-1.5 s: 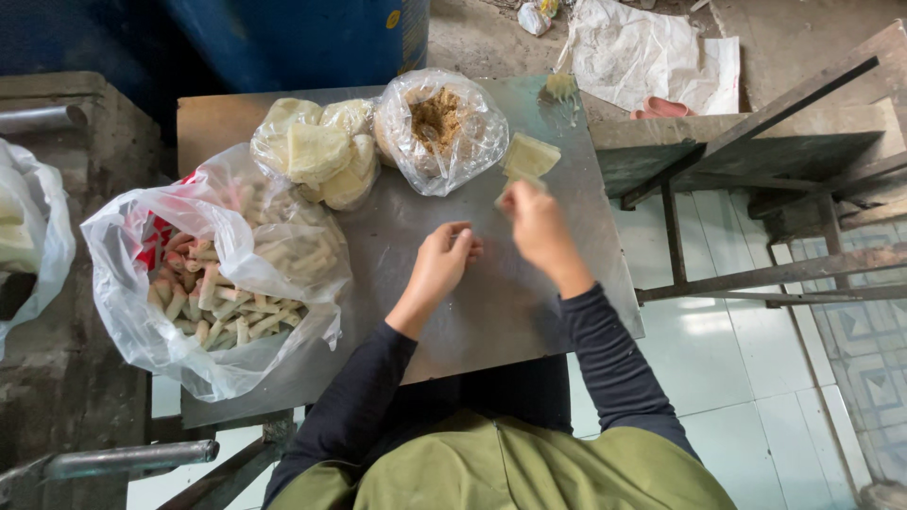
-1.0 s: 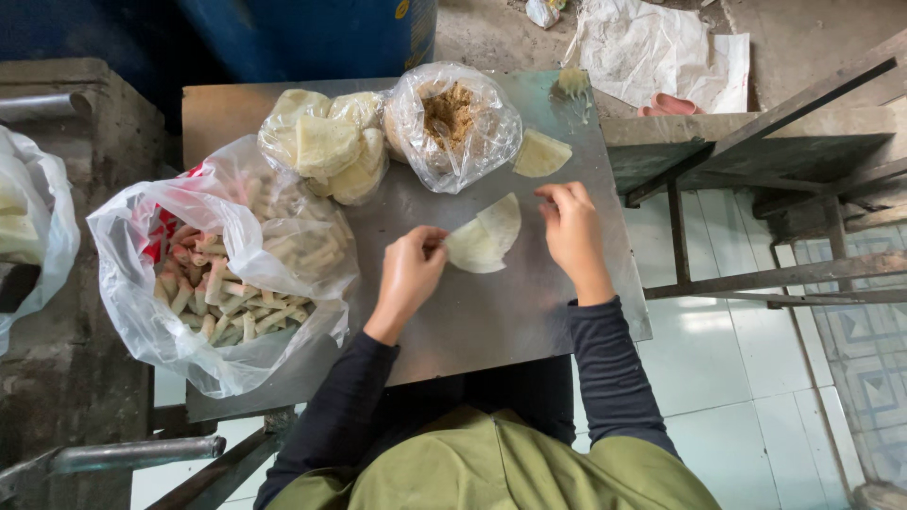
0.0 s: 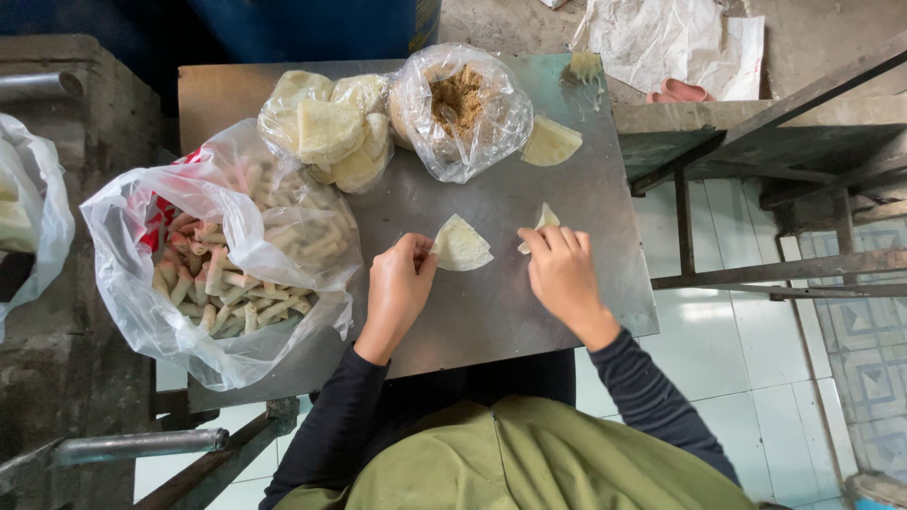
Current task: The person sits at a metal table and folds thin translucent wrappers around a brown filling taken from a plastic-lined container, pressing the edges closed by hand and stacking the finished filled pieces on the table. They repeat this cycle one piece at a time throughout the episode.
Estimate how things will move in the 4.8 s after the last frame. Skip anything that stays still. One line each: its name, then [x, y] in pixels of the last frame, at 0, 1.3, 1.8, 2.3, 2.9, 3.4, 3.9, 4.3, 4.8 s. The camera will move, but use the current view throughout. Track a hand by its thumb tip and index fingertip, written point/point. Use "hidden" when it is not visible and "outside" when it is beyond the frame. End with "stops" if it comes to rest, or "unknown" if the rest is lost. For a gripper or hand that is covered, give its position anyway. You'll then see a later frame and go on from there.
thin translucent wrapper: [544, 224] [537, 218] [536, 201] [547, 201] [531, 207] [533, 235] stops
left hand: [433, 255]/[427, 246] [524, 228]/[528, 196] [533, 210]/[530, 174] [547, 236]/[532, 183] [507, 208]/[510, 208] [416, 255]/[411, 240] [427, 247]/[418, 240] [440, 225]/[436, 241] [436, 245]/[433, 229]
right hand: [534, 255]/[522, 233] [559, 211]/[555, 197] [550, 187]/[543, 178] [549, 182]/[546, 182] [547, 206]/[540, 203] [481, 275]/[482, 260] [444, 257]/[445, 250] [457, 245]/[452, 242] [467, 228]/[460, 227]

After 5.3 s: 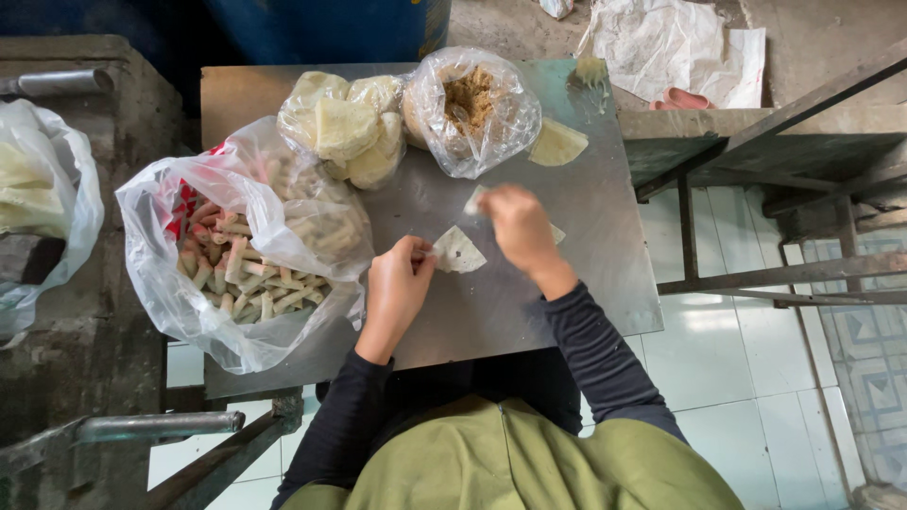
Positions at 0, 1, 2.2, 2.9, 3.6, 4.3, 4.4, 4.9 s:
torn wrapper scrap: hidden [347, 117] [424, 205] [397, 205] [366, 205] stops
left hand: [433, 257]/[425, 245] [354, 166]/[337, 152] [418, 209]/[423, 209] [366, 191]/[363, 179] [438, 250]/[436, 241] [432, 258]/[424, 251] [432, 255]/[423, 248] [433, 269]/[415, 268]
right hand: [486, 202]/[479, 199] [352, 123]/[349, 100] [436, 224]/[435, 211] [462, 241]/[457, 237] [467, 244]/[464, 227] [495, 189]/[502, 175] [484, 175]/[490, 136] [485, 88]/[481, 81]

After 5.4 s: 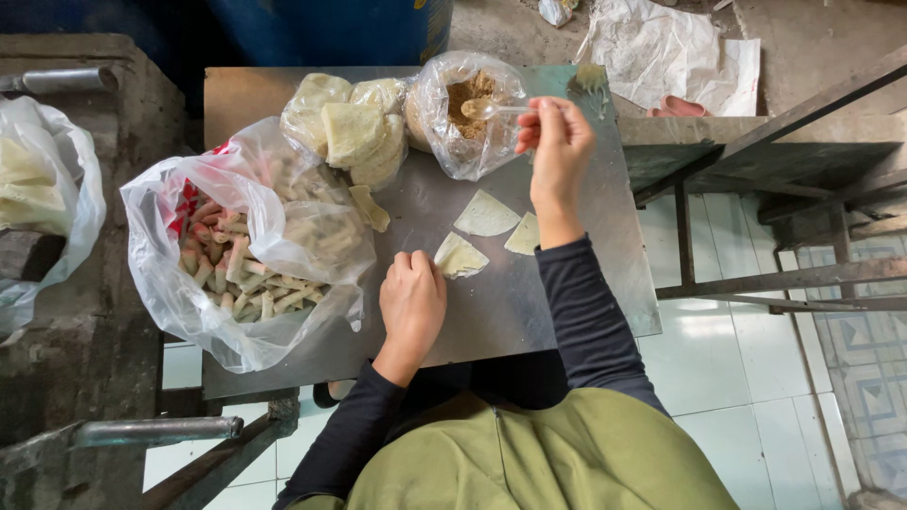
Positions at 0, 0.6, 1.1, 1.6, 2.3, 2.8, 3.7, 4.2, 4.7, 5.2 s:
thin translucent wrapper with a hole: [459, 256] [456, 257] [459, 258] [462, 257] [459, 256] [453, 252] [452, 247] [451, 245] stops
small clear plastic spoon: [499, 109] [479, 256] [469, 272] [469, 110] hidden hidden hidden hidden hidden hidden
left hand: [436, 267]/[425, 269] [430, 263]/[422, 251] [434, 263]/[427, 253] [446, 265]/[442, 254] [446, 281]/[450, 270] [438, 281]/[448, 271] [447, 267]/[443, 262] [446, 259]/[443, 251] [441, 247]/[441, 241] [438, 218]/[428, 212]
right hand: [547, 100]/[531, 103] [513, 251]/[502, 250] [501, 291]/[485, 283] [496, 135]/[487, 109] [478, 268]/[486, 261] [464, 273]/[463, 259] [464, 261]/[466, 252] [461, 257]/[464, 248] [460, 245]/[461, 238] [455, 216]/[462, 210]

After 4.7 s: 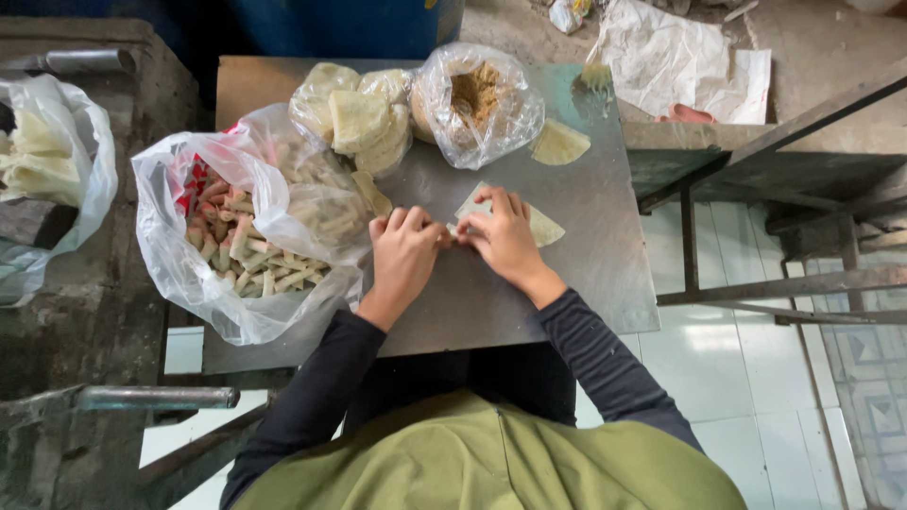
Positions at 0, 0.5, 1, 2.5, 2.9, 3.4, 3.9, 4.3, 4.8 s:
thin translucent wrapper: [476, 198] [476, 198] [440, 215] [467, 217] [464, 221] [463, 224] [465, 223] [459, 219] [455, 219]
thin translucent wrapper with a hole: [453, 232] [453, 232] [263, 203] hidden hidden hidden hidden hidden hidden
small clear plastic spoon: hidden hidden hidden [513, 111] [486, 224] [475, 245] [514, 148] hidden hidden
left hand: [443, 240]/[443, 235] [441, 212]/[432, 206] [272, 213]/[254, 219] [457, 240]/[440, 230] [434, 239]/[425, 229] [432, 239]/[423, 229] [440, 238]/[437, 234] [449, 249]/[445, 244] [447, 257]/[450, 250]
right hand: [462, 240]/[464, 233] [458, 211]/[466, 205] [446, 240]/[451, 232] [575, 110]/[555, 114] [528, 212]/[513, 215] [505, 249]/[498, 249] [556, 172]/[542, 165] [498, 198]/[505, 179] [471, 247]/[477, 233]

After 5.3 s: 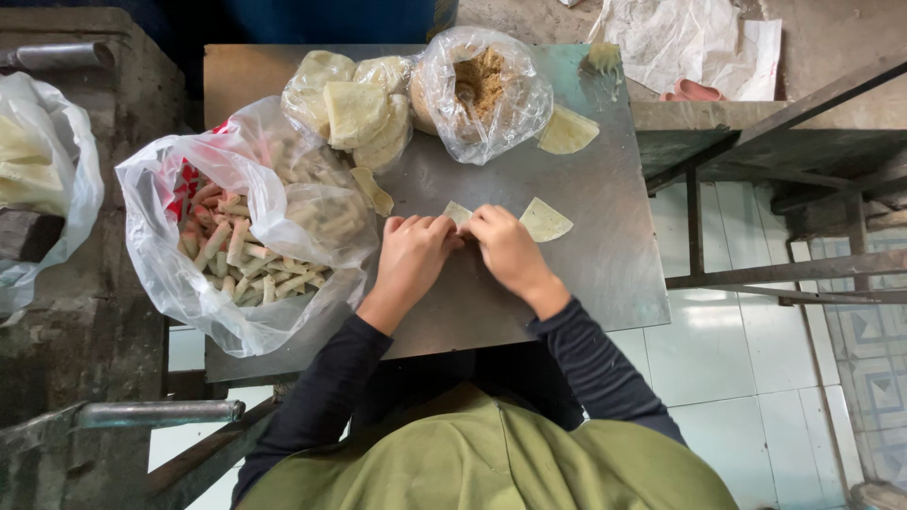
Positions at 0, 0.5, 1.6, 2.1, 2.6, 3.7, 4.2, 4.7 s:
thin translucent wrapper: [544, 221] [544, 221] [544, 221] [535, 219] [452, 235] [490, 222] [481, 235] [485, 235]
thin translucent wrapper: [458, 218] [456, 217] [457, 212] [452, 197] [195, 213] hidden hidden hidden
small clear plastic spoon: hidden hidden hidden hidden hidden [506, 87] [499, 229] [483, 254]
left hand: [451, 236]/[448, 236] [451, 234]/[445, 234] [444, 209]/[435, 204] [459, 194]/[443, 186] [203, 233]/[185, 233] [472, 227]/[460, 215] [445, 240]/[439, 223] [446, 244]/[439, 225]
right hand: [472, 234]/[464, 229] [466, 234]/[473, 224] [466, 207]/[470, 206] [514, 223]/[527, 207] [469, 219]/[473, 214] [550, 81]/[531, 84] [542, 215]/[526, 219] [517, 273]/[500, 266]

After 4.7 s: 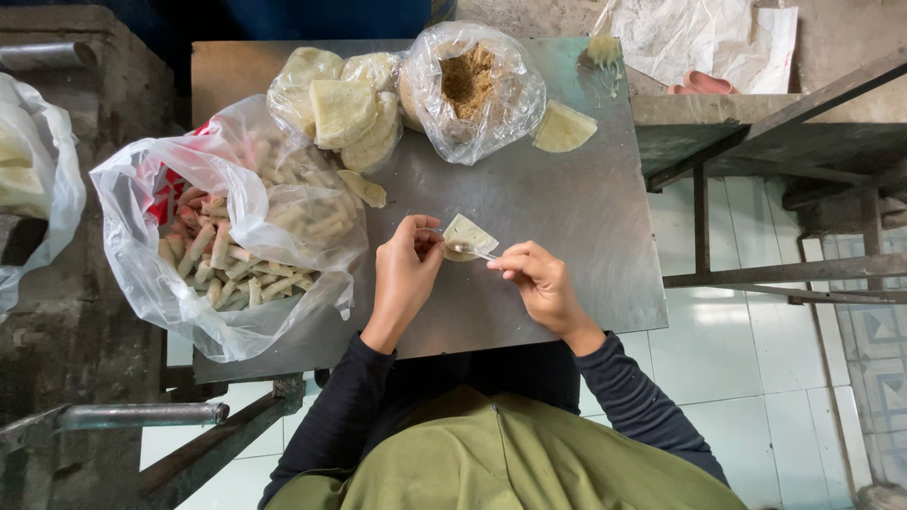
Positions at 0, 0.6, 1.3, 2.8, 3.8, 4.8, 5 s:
thin translucent wrapper: [468, 239] [470, 241] [473, 240] [467, 228] [464, 227] [463, 194] [462, 188]
small clear plastic spoon: [478, 254] [517, 215] hidden hidden hidden hidden hidden
left hand: [440, 243]/[434, 223] [439, 248]/[442, 227] [463, 254]/[460, 248] [466, 252]/[457, 245] [460, 234]/[457, 235] [453, 167]/[438, 161] [457, 197]/[448, 181]
right hand: [513, 273]/[495, 266] [557, 238]/[546, 230] [494, 251]/[503, 242] [483, 241]/[473, 235] [474, 238]/[479, 229] [482, 160]/[492, 157] [548, 137]/[561, 126]

